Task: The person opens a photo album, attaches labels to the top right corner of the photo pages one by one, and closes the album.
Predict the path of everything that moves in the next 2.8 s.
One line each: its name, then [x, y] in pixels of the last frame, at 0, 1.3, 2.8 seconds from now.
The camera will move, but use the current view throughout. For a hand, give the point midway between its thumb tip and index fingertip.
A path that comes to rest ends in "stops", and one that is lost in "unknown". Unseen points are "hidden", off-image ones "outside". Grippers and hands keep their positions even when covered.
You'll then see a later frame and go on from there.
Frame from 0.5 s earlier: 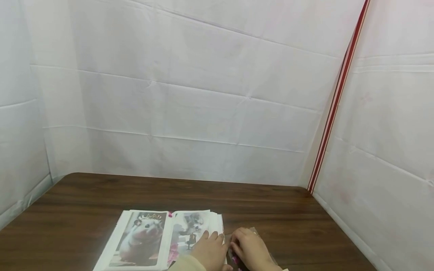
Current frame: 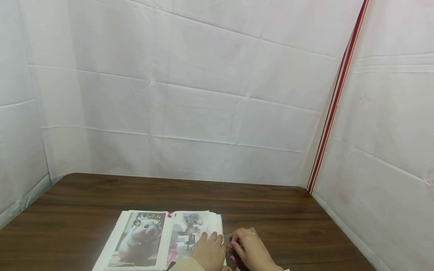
left hand: [224, 252] [223, 251] [201, 251]

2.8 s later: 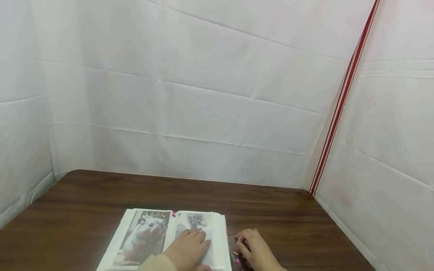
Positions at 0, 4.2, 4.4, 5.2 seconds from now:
clear sheet of colorful stickers: [239, 254] [260, 256] stops
right hand: [232, 241] [220, 221] [222, 229] [218, 229]

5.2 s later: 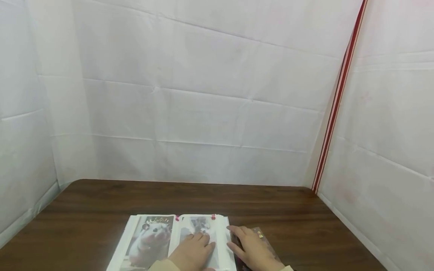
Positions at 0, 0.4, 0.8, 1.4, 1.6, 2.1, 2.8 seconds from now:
right hand: [222, 231] [222, 233] [221, 234] [222, 234] [222, 234] [221, 234] [215, 240]

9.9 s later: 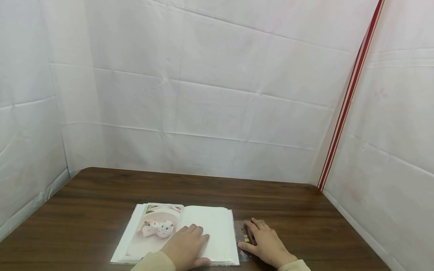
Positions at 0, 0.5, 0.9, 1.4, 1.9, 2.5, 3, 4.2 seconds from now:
clear sheet of colorful stickers: [251, 242] [249, 240] [249, 240] [247, 238] [243, 236] [232, 243] [228, 243] [227, 243]
left hand: [205, 245] [205, 245] [204, 245] [205, 244] [220, 226] [221, 229] [218, 226] [219, 226]
right hand: [236, 229] [237, 227] [237, 229] [237, 228] [233, 225] [223, 233] stops

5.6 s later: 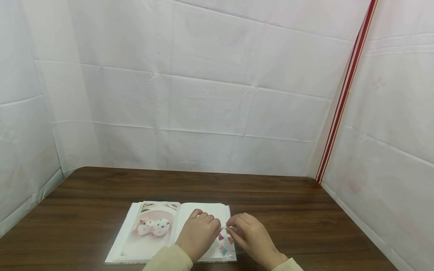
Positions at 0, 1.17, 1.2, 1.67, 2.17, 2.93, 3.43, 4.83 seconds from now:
clear sheet of colorful stickers: [226, 240] [238, 237] [238, 238] [242, 238] [242, 238] [243, 238] [242, 234] [242, 240]
left hand: [215, 222] [221, 233] [222, 235] [225, 245] stops
right hand: [223, 224] [232, 225] [232, 226] [232, 231] [233, 230] [235, 226] stops

